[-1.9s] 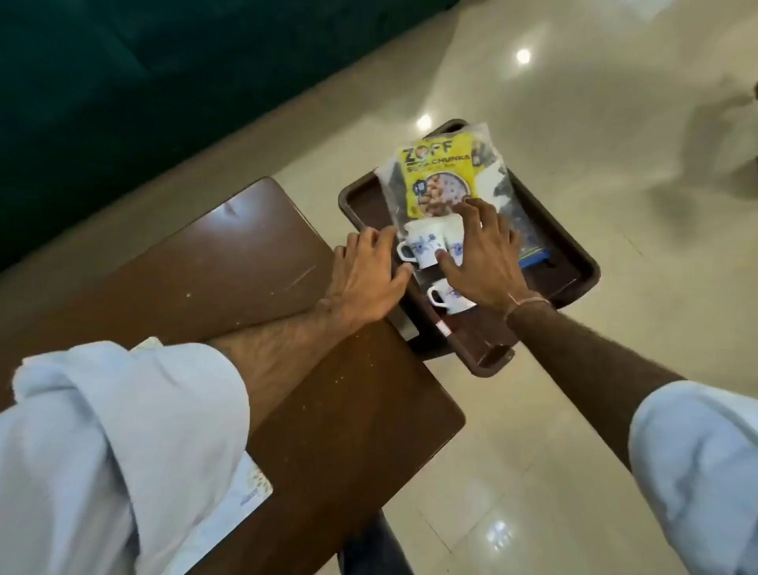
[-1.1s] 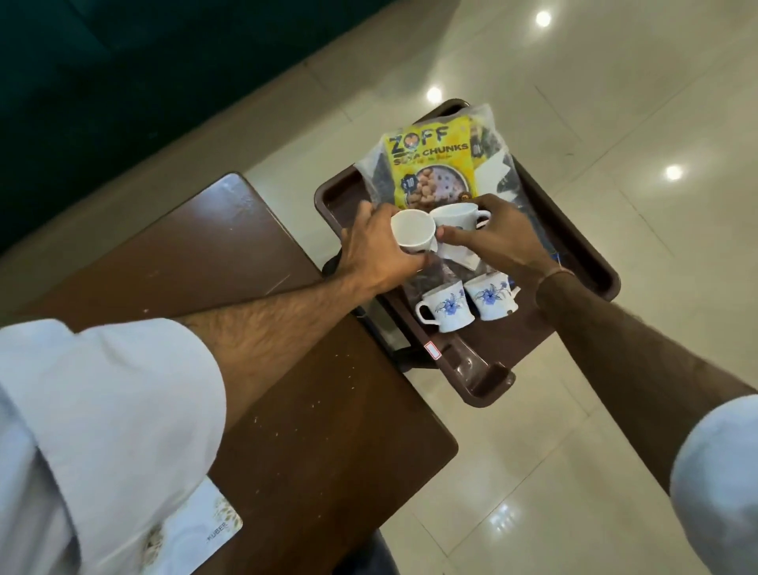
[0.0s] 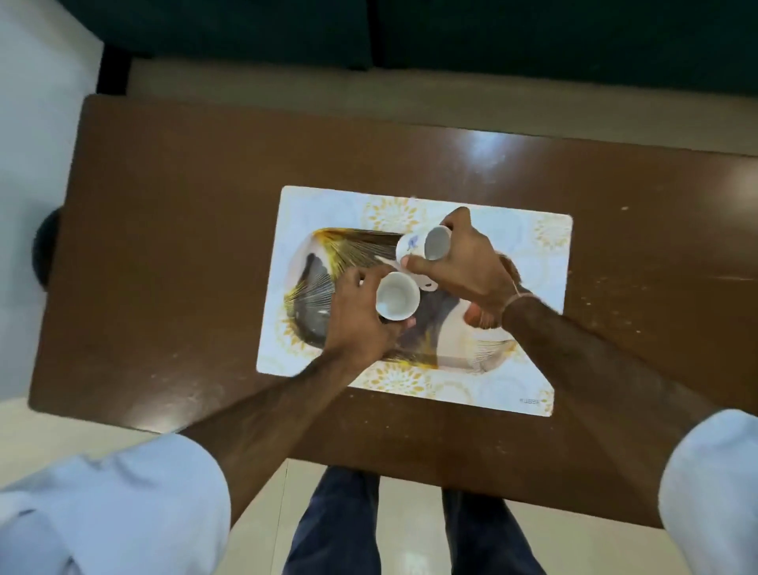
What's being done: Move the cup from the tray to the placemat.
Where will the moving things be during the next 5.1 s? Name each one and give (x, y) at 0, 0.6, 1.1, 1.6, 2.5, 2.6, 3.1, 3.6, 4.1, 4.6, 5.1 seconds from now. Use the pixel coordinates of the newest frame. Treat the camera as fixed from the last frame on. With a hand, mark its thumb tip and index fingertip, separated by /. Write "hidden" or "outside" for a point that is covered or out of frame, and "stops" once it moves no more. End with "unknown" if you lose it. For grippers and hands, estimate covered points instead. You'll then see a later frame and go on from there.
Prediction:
white cup with blue flowers: (397, 296) (378, 320) stops
white cup with blue flowers: (424, 247) (378, 258) (376, 271) (374, 274) hidden hidden hidden hidden hidden (378, 271) (378, 271)
white cup with blue flowers: outside outside outside outside outside outside outside outside outside (651, 303) (455, 325)
white cup with blue flowers: outside outside outside outside outside outside outside outside outside (749, 285) (482, 268)
left hand: (416, 322)/(391, 271) (405, 345)/(355, 288) (407, 337)/(343, 267) (404, 331)/(339, 265) (581, 218)/(573, 173) (652, 235)/(647, 189) outside outside outside (680, 324)/(648, 273) (485, 324)/(432, 314)
right hand: (401, 259)/(440, 231) (348, 231)/(423, 228) (347, 238)/(407, 271) (350, 237)/(407, 276) (629, 215)/(658, 187) (704, 230)/(732, 202) outside outside outside (705, 304)/(751, 262) (463, 299)/(482, 247)

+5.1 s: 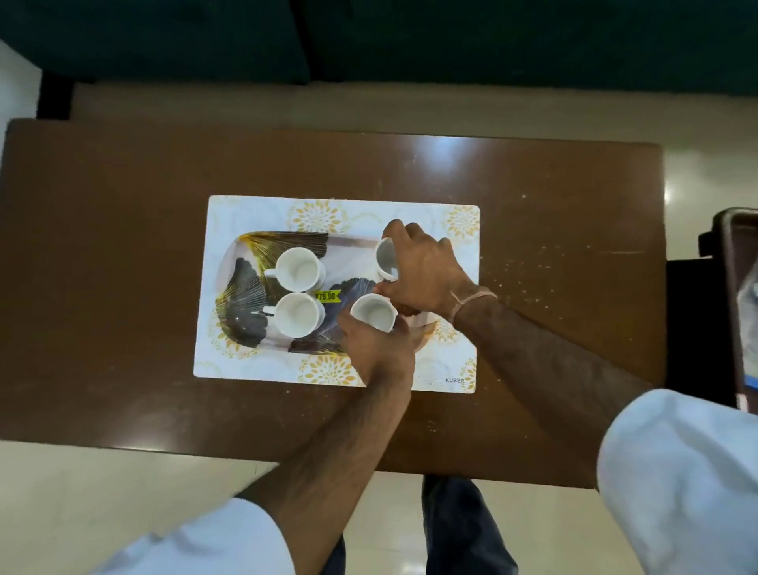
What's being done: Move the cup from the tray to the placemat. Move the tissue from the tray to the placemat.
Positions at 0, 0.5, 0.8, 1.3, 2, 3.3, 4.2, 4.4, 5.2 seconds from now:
white cup with blue flowers: (373, 314) (350, 317) (344, 318) (342, 317) (336, 316) hidden hidden hidden hidden
white cup with blue flowers: (390, 258) (349, 267) (346, 264) (351, 269) (345, 269) hidden hidden hidden hidden
left hand: (401, 311)/(353, 306) (390, 313)/(333, 315) (330, 333)/(291, 307) (303, 296)/(311, 277) (299, 303)/(303, 264) outside outside outside outside
right hand: (374, 289)/(389, 239) (361, 291)/(346, 241) (352, 316)/(351, 272) (350, 302)/(345, 284) (338, 308)/(340, 278) outside outside outside outside

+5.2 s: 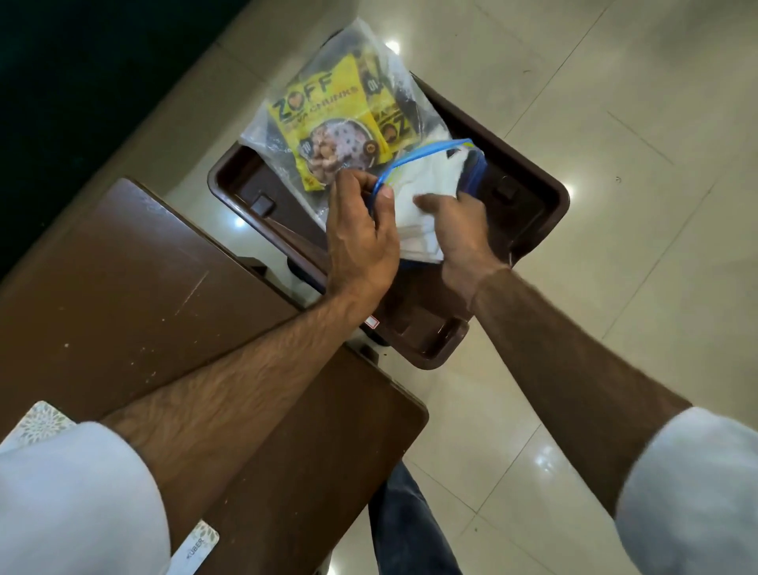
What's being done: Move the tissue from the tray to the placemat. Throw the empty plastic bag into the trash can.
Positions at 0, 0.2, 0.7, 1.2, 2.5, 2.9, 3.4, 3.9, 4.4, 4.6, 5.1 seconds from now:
white folded tissue: (420, 202) (452, 237) (384, 267) (230, 378) outside outside outside outside outside outside hidden
left hand: (384, 186)/(378, 188) (393, 200)/(382, 202) (363, 287)/(351, 270) (186, 392)/(177, 369) outside outside outside outside outside outside unknown
right hand: (414, 194)/(421, 190) (463, 232)/(468, 214) (376, 277)/(409, 217) (209, 393)/(228, 364) (45, 545)/(34, 511) (22, 559)/(1, 529) (49, 552)/(47, 497) (46, 554)/(50, 491) outside unknown

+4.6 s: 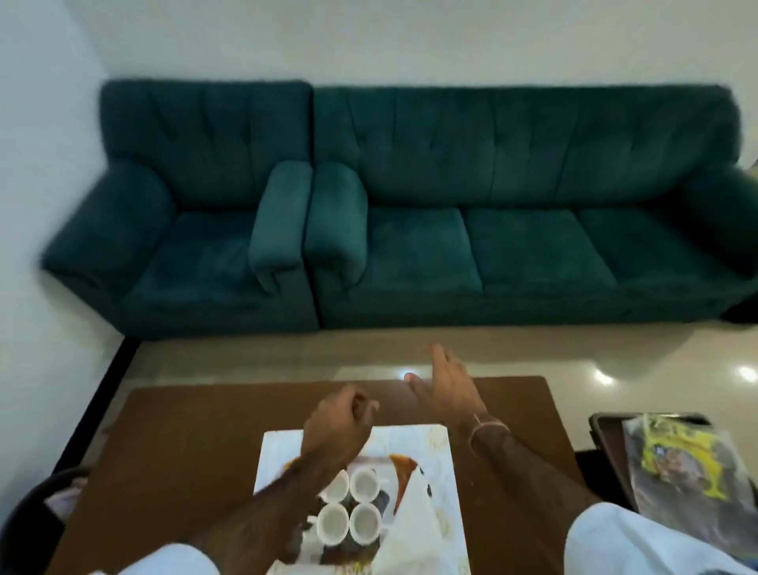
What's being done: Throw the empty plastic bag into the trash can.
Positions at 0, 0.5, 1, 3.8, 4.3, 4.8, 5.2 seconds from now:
clear zip bag with blue seal: (690, 484) hidden hidden (658, 487) (630, 462) (622, 459) (608, 445)
yellow Zoff soya chunks packet: (681, 458) hidden hidden (691, 515) outside outside outside
yellow Zoff soya chunks packet: hidden hidden hidden (747, 537) outside (743, 547) (743, 547)
left hand: (375, 403)/(363, 406) (355, 108)/(319, 44) (455, 34)/outside (626, 428)/(618, 422) (596, 406)/(585, 404) (615, 462)/(605, 458) (588, 441)/(558, 424)
right hand: (408, 374)/(423, 351) (394, 108)/(428, 44) (491, 52)/outside (741, 544)/(728, 529) outside (695, 470)/(707, 462) (670, 450)/(673, 455)

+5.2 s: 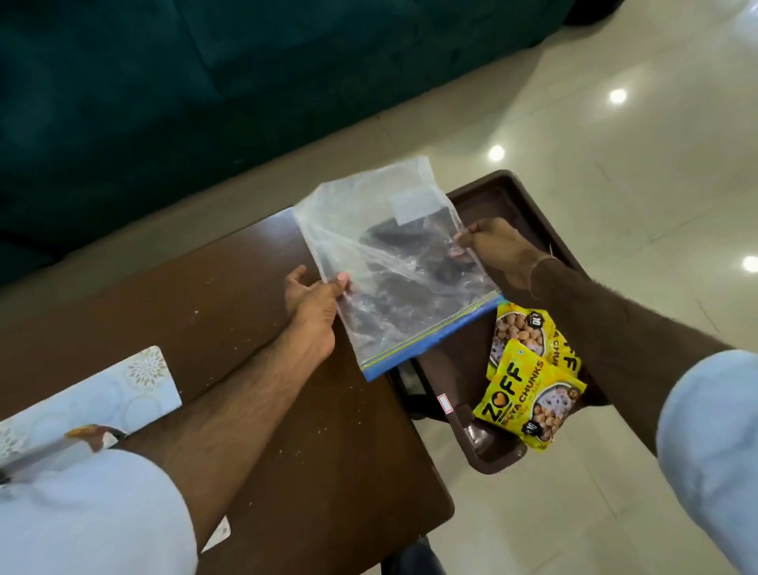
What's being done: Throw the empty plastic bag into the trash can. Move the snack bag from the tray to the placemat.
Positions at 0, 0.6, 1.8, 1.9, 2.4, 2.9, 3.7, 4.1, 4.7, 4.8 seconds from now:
clear zip bag with blue seal: (393, 263) outside hidden hidden outside outside outside outside hidden hidden
left hand: (346, 279)/(312, 270) outside unknown
right hand: (456, 241)/(459, 247) outside unknown

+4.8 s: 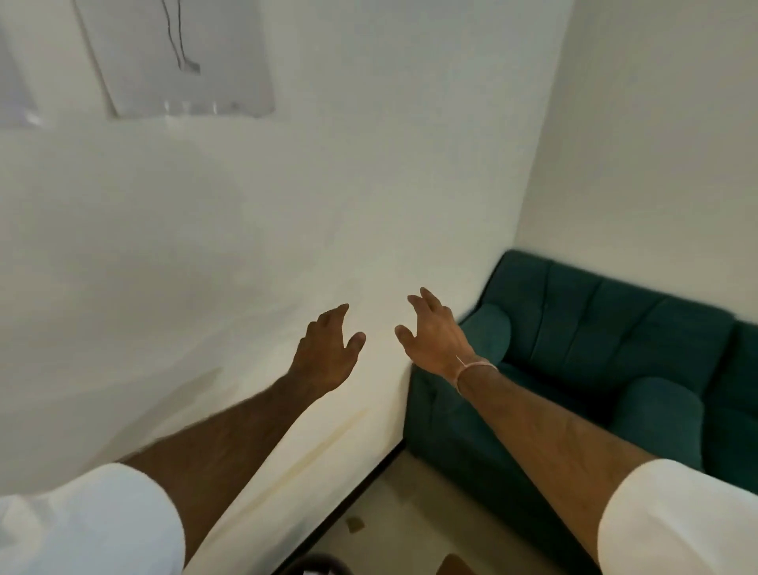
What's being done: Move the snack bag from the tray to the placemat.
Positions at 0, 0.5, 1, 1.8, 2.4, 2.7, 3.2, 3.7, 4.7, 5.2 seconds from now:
left hand: (359, 332)/(342, 305) (626, 194)/(570, 128) outside unknown
right hand: (398, 326)/(412, 295) (746, 197)/outside outside unknown

